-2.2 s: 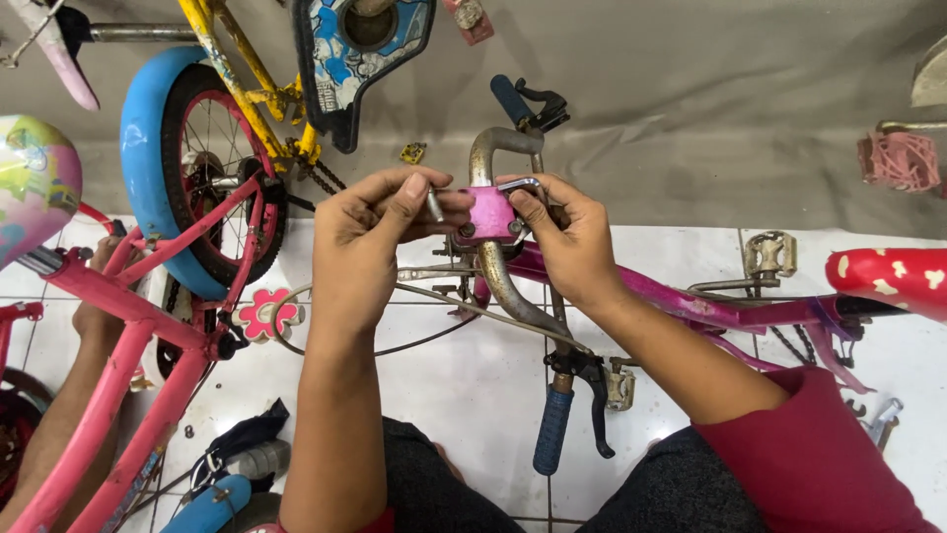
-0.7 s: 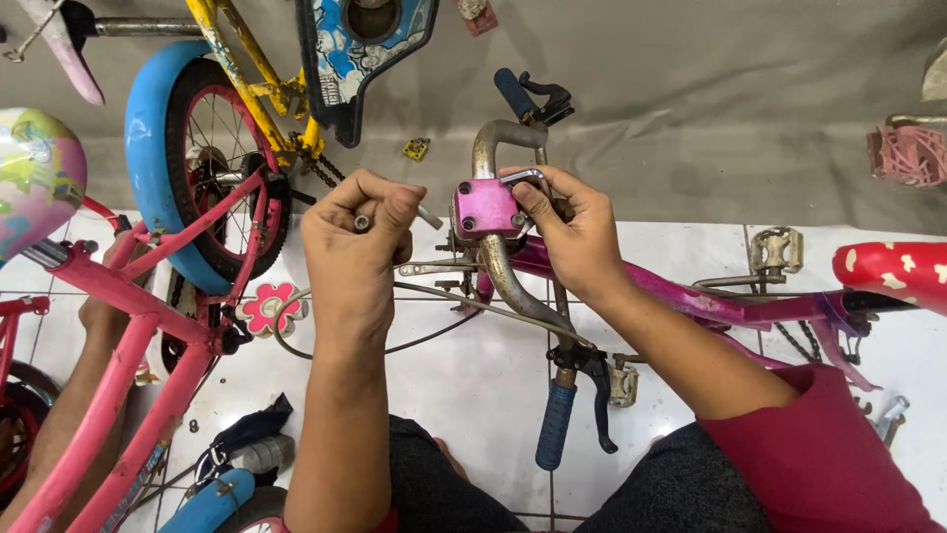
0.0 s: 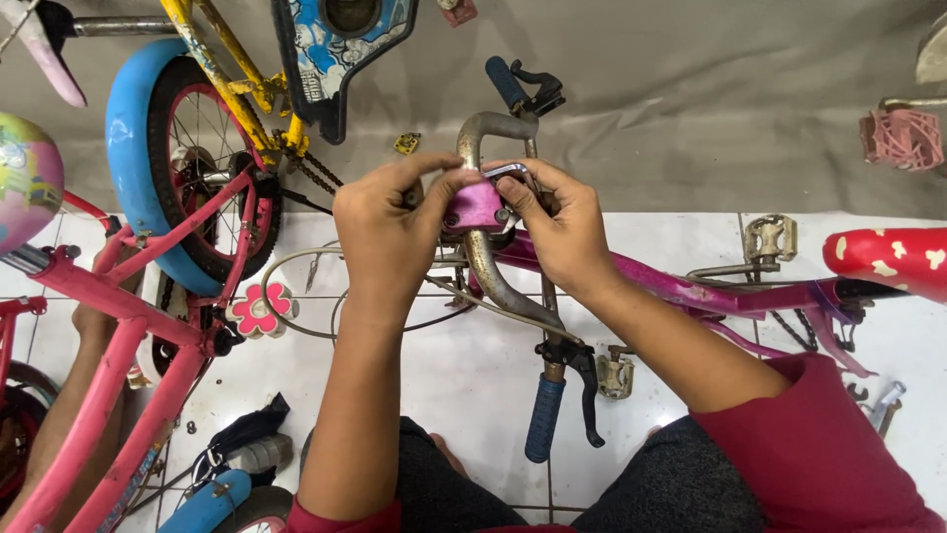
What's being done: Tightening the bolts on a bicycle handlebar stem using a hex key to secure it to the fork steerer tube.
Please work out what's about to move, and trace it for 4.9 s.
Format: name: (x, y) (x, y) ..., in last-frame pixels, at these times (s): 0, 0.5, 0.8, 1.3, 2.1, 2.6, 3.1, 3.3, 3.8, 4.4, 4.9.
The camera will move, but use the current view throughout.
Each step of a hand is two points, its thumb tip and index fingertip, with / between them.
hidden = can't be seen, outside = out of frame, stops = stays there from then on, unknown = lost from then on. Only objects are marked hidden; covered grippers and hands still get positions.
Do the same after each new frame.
silver L-shaped hex key: (509, 169) (509, 168) (508, 168) (491, 179) (484, 191) (484, 198) (483, 198) (486, 199) (489, 198) (488, 204) (483, 211)
pink stem clamp: (473, 203) (471, 202) (473, 199) (463, 196) (460, 193) (460, 189) (460, 188) (461, 188) (465, 188) (465, 193) (472, 195)
small metal socket tool: (407, 198) (402, 197) (406, 222) (401, 232) (384, 236) (390, 228) (392, 228) hidden hidden hidden hidden
left hand: (474, 173)/(459, 169) (462, 170)/(450, 167) (472, 206)/(457, 197) (464, 220)/(453, 209) (451, 219)/(439, 216) (462, 221)/(441, 192) (463, 223)/(440, 202) (441, 217)/(454, 207) (437, 220)/(456, 200) (446, 164)/(444, 155) (448, 176)/(467, 161)
right hand: (492, 177)/(480, 164) (493, 177)/(481, 166) (494, 177)/(483, 168) (479, 215)/(475, 164) (467, 216)/(469, 163) (471, 210)/(474, 149) (470, 214)/(475, 159) (471, 214)/(478, 159) (474, 213)/(482, 156) (470, 216)/(479, 159) (475, 224)/(486, 158)

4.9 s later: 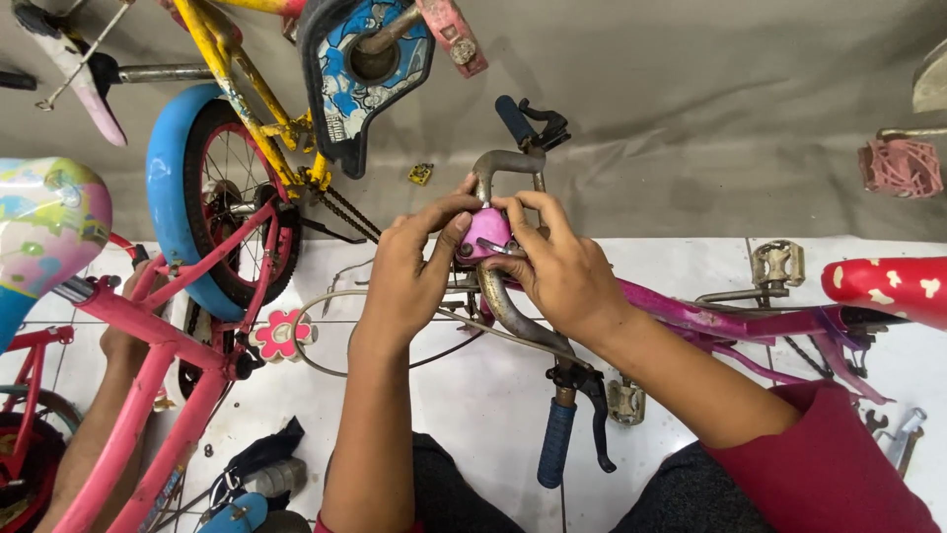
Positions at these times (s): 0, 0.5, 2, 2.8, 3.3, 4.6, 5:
pink stem clamp: (487, 234) (482, 232) (477, 233) (478, 233) (477, 231) (467, 234) (467, 231)
dark socket-head bolt: (468, 216) (459, 215) (459, 214) (456, 216) (457, 216) (446, 218) (444, 217)
left hand: (465, 218)/(483, 203) (461, 220)/(465, 210) (461, 216)/(458, 210) (458, 212)/(461, 205) (457, 219)/(456, 208) (451, 218)/(457, 209) (452, 221)/(446, 190)
right hand: (489, 260)/(500, 198) (486, 260)/(498, 200) (480, 261)/(494, 199) (480, 260)/(494, 199) (478, 258)/(491, 198) (468, 263)/(481, 203) (468, 257)/(481, 198)

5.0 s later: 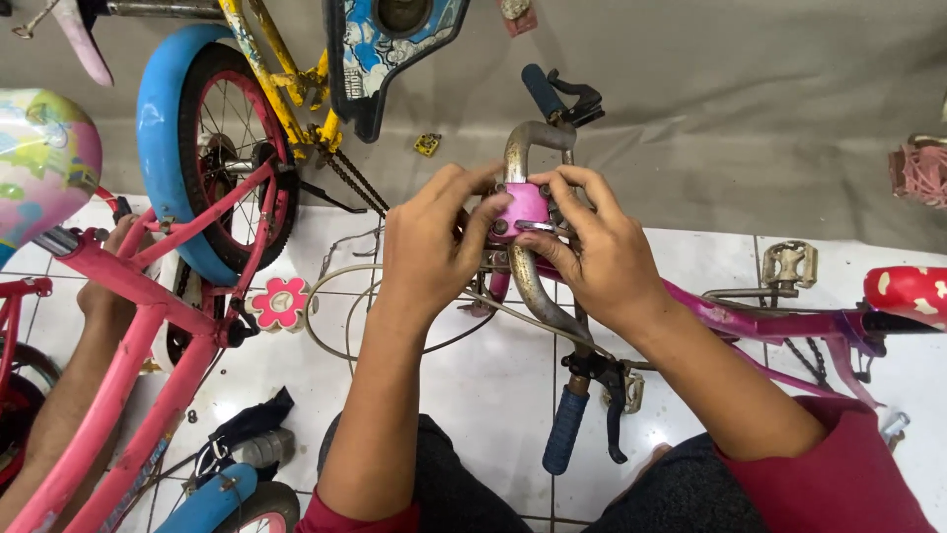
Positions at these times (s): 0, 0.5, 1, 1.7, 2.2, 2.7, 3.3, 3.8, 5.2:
silver L-shaped hex key: (534, 225) (537, 225) (537, 226) (537, 229) (536, 225) (538, 228) (538, 228) (532, 171) (511, 185)
metal handlebar with blue grips: (522, 268) (523, 268) (522, 267) (522, 270) (523, 268) (524, 269) (525, 271) (530, 269) (531, 248)
left hand: (506, 195)/(504, 159) (484, 190)/(494, 181) (503, 194)/(506, 186) (506, 197)/(504, 182) (486, 193)/(501, 187) (506, 192)/(507, 190) (499, 208)/(505, 251) (504, 214)/(512, 250) (491, 217)/(498, 246)
right hand: (517, 235)/(535, 173) (519, 237)/(537, 174) (517, 241)/(534, 177) (516, 240)/(535, 178) (515, 239)/(537, 176) (515, 241)/(540, 177) (518, 239)/(532, 177) (542, 186)/(524, 166) (511, 203)/(507, 141)

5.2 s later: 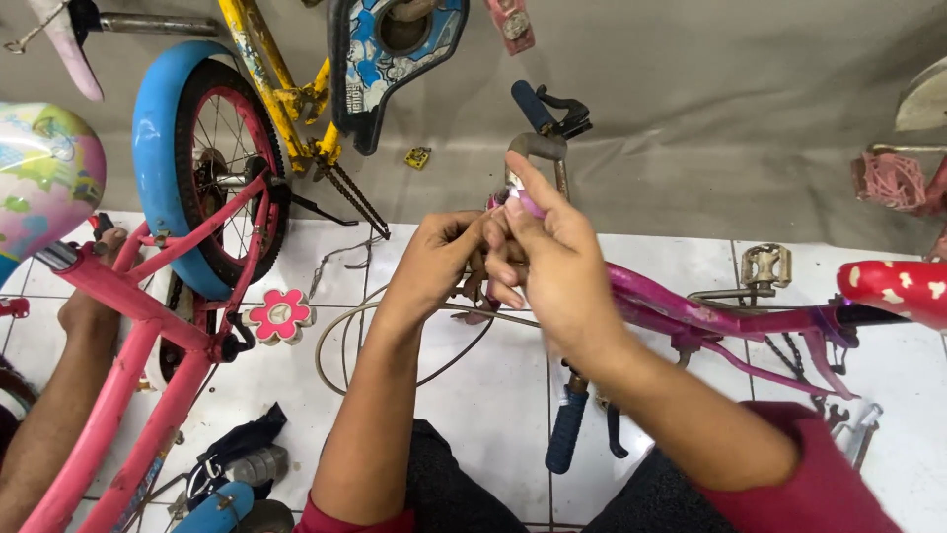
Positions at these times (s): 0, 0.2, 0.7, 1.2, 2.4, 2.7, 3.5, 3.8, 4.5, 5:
silver L-shaped hex key: (512, 192) (523, 253) (506, 249) (453, 239) (541, 142) (525, 81) (519, 69) (527, 44) (597, 77) (556, 177)
metal handlebar with blue grips: (530, 252) (528, 265) (526, 271) (513, 274) (514, 273) (513, 271) (514, 265) (522, 238) (520, 214) (519, 236)
pink stem clamp: (525, 204) (529, 220) (523, 215) (523, 221) (517, 216) (517, 215) (514, 215) (515, 195) (526, 171) (524, 192)
dark socket-head bolt: hidden hidden (503, 195) (503, 192) (494, 195) (497, 195) hidden hidden (505, 157) (507, 152)
left hand: (491, 223)/(498, 250) (494, 222)/(511, 246) (493, 223)/(505, 242) (493, 217)/(490, 257) (489, 208)/(492, 248) (497, 211)/(489, 171) (503, 193)/(509, 174) (507, 177)/(514, 159) (510, 164)/(512, 148) (509, 167)/(511, 135)
right hand: (513, 208)/(507, 152) (529, 243)/(516, 203) (377, 451)/(392, 396) (255, 328)/(304, 320) (595, 35)/(562, 57) (506, 61)/(485, 83) (500, 78)/(481, 71) (508, 68)/(490, 60) (593, 108)/(572, 148) (521, 247)/(548, 234)

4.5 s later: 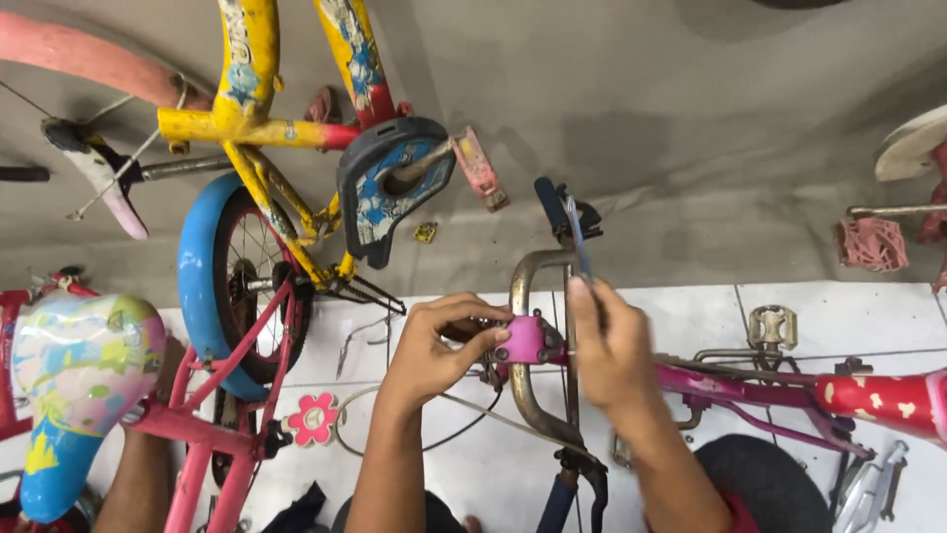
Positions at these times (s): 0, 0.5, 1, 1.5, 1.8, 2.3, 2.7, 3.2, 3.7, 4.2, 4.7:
silver L-shaped hex key: (579, 249) (550, 303) (552, 316) (549, 308) (549, 308) (543, 305) (574, 275) (565, 273) (562, 277) stops
left hand: (508, 333)/(509, 318) (508, 339)/(507, 309) (514, 319)/(509, 312) (515, 360)/(520, 333) (495, 353)/(511, 346) (490, 354)/(506, 346) (516, 353)/(499, 340) (500, 367)/(508, 353) (499, 361)/(493, 347) (492, 364)/(501, 338) (519, 351)/(492, 347)
right hand: (577, 283)/(562, 305) (524, 382)/(547, 348) (526, 383)/(549, 344) (526, 384)/(549, 344) (531, 382)/(552, 346) (561, 383)/(544, 337) (536, 330)/(552, 329) stops

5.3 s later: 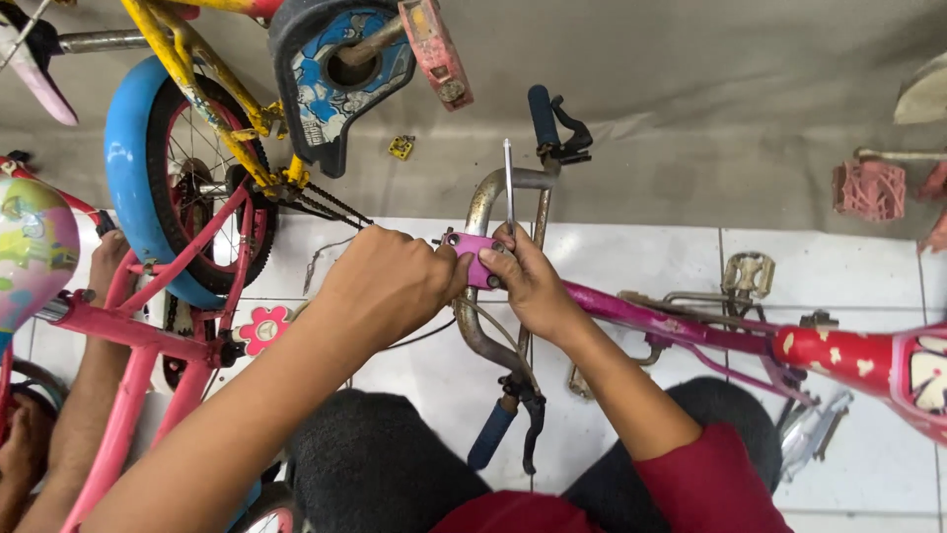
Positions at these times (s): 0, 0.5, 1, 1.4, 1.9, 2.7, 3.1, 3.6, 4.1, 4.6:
silver L-shaped hex key: (509, 188) (502, 204) (510, 210) (564, 234) (692, 257) (559, 275) (562, 266) stops
metal handlebar with blue grips: (466, 308) (477, 327) (474, 319) (466, 306) (466, 333) (460, 337) (464, 330) (473, 327) (469, 335) (462, 332)
pink stem clamp: (473, 258) (480, 268) (484, 264) (474, 274) (474, 281) (472, 276) (478, 271) (481, 270) (474, 274) (471, 274)
left hand: (454, 271)/(432, 266) (482, 305)/(451, 256) (460, 292)/(453, 286) (444, 290)/(444, 279) (442, 293)/(440, 285) (444, 289)/(437, 272) (447, 284)/(442, 258) (464, 249)/(452, 235) (441, 264)/(458, 248) (450, 263)/(449, 249)
right hand: (483, 252)/(499, 254) (489, 258)/(478, 256) (492, 259)/(488, 271) (530, 270)/(537, 273) (600, 284)/(640, 327) (461, 301)/(520, 300) (458, 301)/(524, 301) (464, 300)/(533, 298) (460, 302)/(530, 300) (456, 301)/(523, 297)

